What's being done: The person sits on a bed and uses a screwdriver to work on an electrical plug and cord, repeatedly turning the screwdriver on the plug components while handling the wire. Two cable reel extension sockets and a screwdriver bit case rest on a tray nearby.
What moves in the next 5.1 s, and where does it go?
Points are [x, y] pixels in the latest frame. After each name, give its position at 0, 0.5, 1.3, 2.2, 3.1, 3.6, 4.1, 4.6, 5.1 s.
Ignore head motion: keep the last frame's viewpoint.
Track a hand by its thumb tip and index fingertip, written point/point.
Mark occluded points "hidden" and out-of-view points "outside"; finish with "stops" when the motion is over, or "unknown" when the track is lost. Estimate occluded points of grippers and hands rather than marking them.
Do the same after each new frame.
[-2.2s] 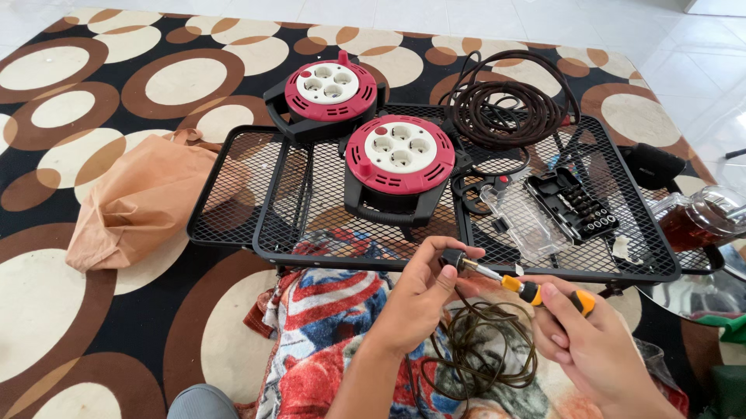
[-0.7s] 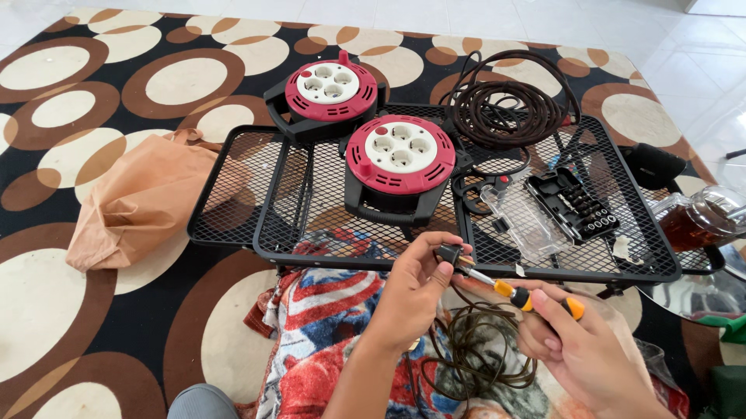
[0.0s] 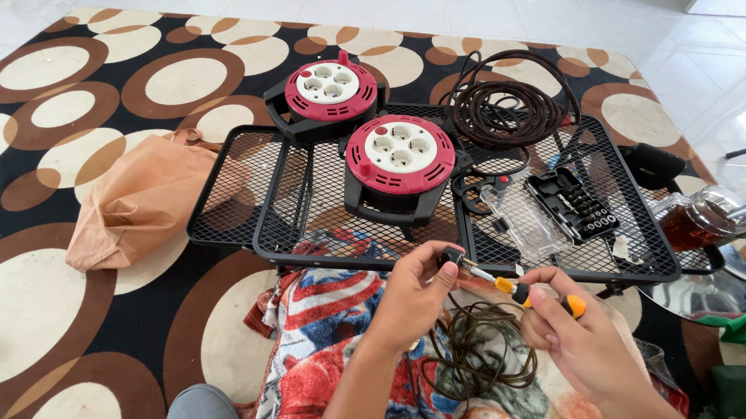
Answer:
orange and black T-handle screwdriver: [522, 293] [510, 302] [527, 290] [528, 290] [530, 287] [549, 273] [571, 236] [590, 223] [605, 209]
black electrical plug with brown cord: [451, 257] [441, 274] [455, 254] [455, 257] [457, 273] [474, 252] [497, 222] [516, 210] [530, 191]
left hand: [457, 262]/[464, 256] [450, 251]/[446, 288] [458, 265]/[465, 246] [461, 267]/[465, 251] [468, 277]/[469, 272] [483, 253]/[487, 260] [510, 220]/[509, 231] [529, 207]/[529, 215] [542, 188]/[540, 203]
right hand: [537, 292]/[522, 288] [514, 321]/[521, 300] [544, 289]/[523, 287] [543, 290]/[522, 286] [556, 291]/[548, 258] [606, 242]/[600, 237] [634, 216]/[599, 225] [636, 215]/[660, 193] [665, 194]/[634, 207]

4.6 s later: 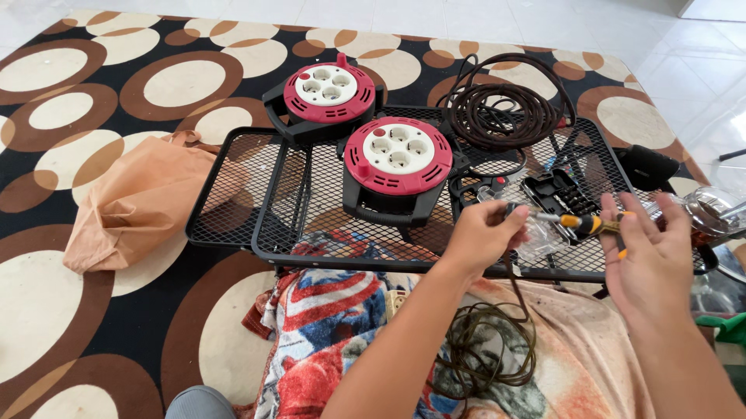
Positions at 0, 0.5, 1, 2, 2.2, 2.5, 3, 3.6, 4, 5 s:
orange and black T-handle screwdriver: [585, 223] [600, 209] [596, 208] [598, 217] [588, 219] [575, 217] [561, 220] [558, 206] [564, 208] [570, 213]
black electrical plug with brown cord: [513, 211] [526, 192] [523, 191] [524, 204] [515, 210] [501, 209] [488, 200] [487, 204] [488, 203] [496, 203]
left hand: [525, 208]/[525, 216] [538, 190]/[536, 204] [532, 187]/[530, 208] [538, 201]/[532, 217] [528, 207]/[526, 223] [512, 205]/[515, 217] [497, 199]/[499, 212] [497, 204]/[497, 220] [499, 205]/[498, 221] [507, 202]/[507, 218]
right hand: [631, 216]/[654, 194] [659, 195]/[629, 207] [651, 202]/[626, 214] [705, 185]/[648, 211] [701, 191]/[631, 214] [659, 195]/[604, 217] [613, 207]/[622, 187] [597, 205]/[600, 184] [607, 214]/[601, 195] [655, 232]/[632, 221]

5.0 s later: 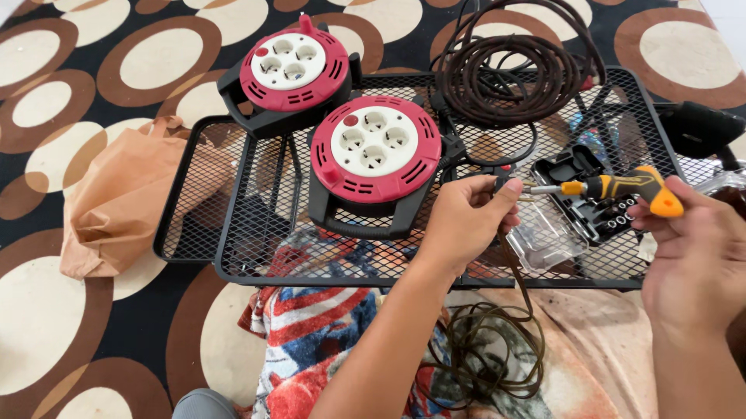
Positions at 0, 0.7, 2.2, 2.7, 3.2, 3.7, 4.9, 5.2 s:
orange and black T-handle screwdriver: [596, 187] [606, 205] [619, 188] [618, 202] [620, 189] [625, 202] [624, 188] [621, 193]
black electrical plug with brown cord: [505, 183] [511, 191] [526, 180] [530, 186] [534, 182] [535, 183] [533, 182] [528, 183]
left hand: [517, 182]/[518, 198] [524, 189]/[528, 202] [540, 176]/[538, 196] [544, 182]/[543, 201] [549, 180]/[544, 201] [551, 178]/[547, 202] [548, 181]/[545, 199] [543, 181]/[540, 200]
right hand: [702, 210]/[673, 196] [710, 218]/[692, 199] [663, 211]/[678, 186] [685, 215]/[705, 194] [716, 197]/[708, 195] [689, 202]/[691, 192] [728, 201]/[710, 198] [681, 207]/[698, 179]

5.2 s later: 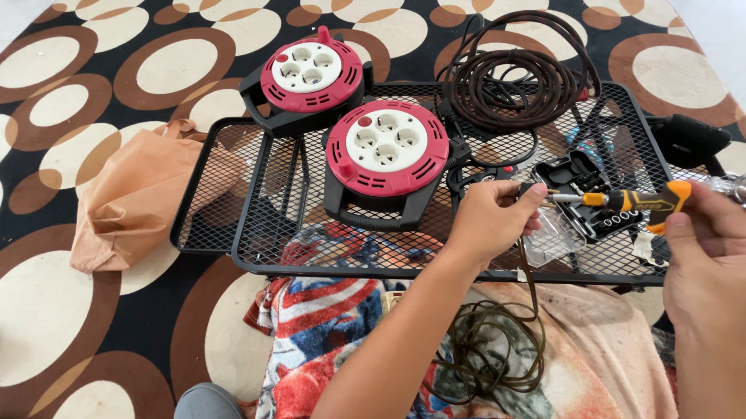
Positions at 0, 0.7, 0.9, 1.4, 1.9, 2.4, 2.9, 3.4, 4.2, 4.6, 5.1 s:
orange and black T-handle screwdriver: [617, 200] [609, 201] [608, 196] [602, 192] [608, 203] [607, 196] [606, 194] [611, 201] [612, 203] [603, 201] [606, 201]
right hand: [674, 214]/[688, 188] [667, 204]/[682, 187] [681, 205]/[682, 189] [664, 215]/[669, 191] [679, 192]/[689, 199] [697, 207]/[692, 204] [667, 211]/[681, 203] [659, 219]/[681, 196] [665, 217]/[689, 197] [663, 203]/[668, 195] [667, 207]/[676, 189]

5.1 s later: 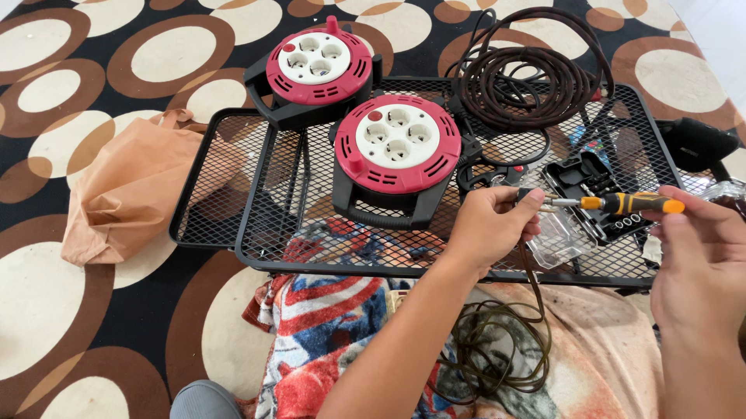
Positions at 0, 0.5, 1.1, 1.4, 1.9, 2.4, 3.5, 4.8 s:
orange and black T-handle screwdriver: [611, 203] [611, 210] [606, 208] [603, 207] [605, 211] [606, 214] [602, 215] [626, 225]
right hand: [672, 210]/[681, 192] [661, 224]/[711, 193] [705, 221]/[684, 217] [653, 224]/[680, 195] [670, 221]/[666, 217] [660, 230]/[692, 203] [645, 225]/[667, 198] [674, 238]/[689, 238]

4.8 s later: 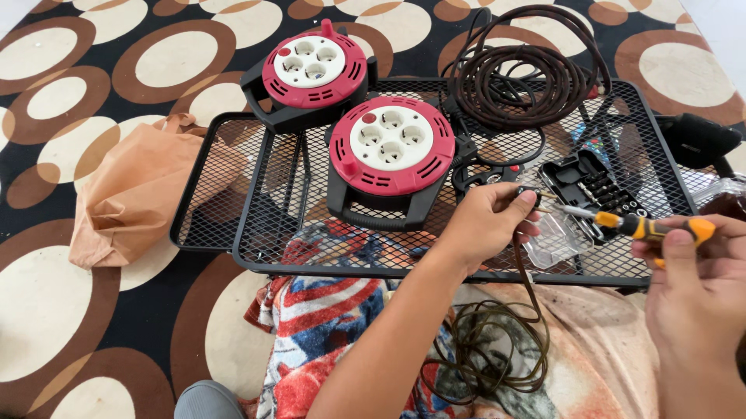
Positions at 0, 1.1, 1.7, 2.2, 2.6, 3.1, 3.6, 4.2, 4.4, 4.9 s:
orange and black T-handle screwdriver: [627, 223] [599, 225] [601, 206] [601, 207] [601, 211] [605, 214] [599, 209] [595, 203] [592, 204] [603, 217]
black electrical plug with brown cord: [529, 197] [517, 196] [516, 201] [518, 201] [518, 201] [518, 202] [515, 201] [510, 198] [508, 198] [516, 200]
left hand: [531, 195]/[539, 204] [527, 195]/[529, 211] [528, 199]/[531, 216] [523, 198]/[529, 213] [524, 199]/[530, 213] [527, 201]/[532, 217] [525, 201]/[530, 215] [520, 198]/[525, 214] [519, 197]/[524, 211] [528, 199]/[532, 214]
right hand: [677, 236]/[692, 236] [659, 232]/[657, 213] [693, 232]/[683, 217] [660, 221]/[676, 201] [673, 227]/[680, 216] [666, 224]/[694, 203] [686, 232]/[677, 216] [655, 232]/[667, 195] [653, 223]/[665, 199] [671, 220]/[673, 220]

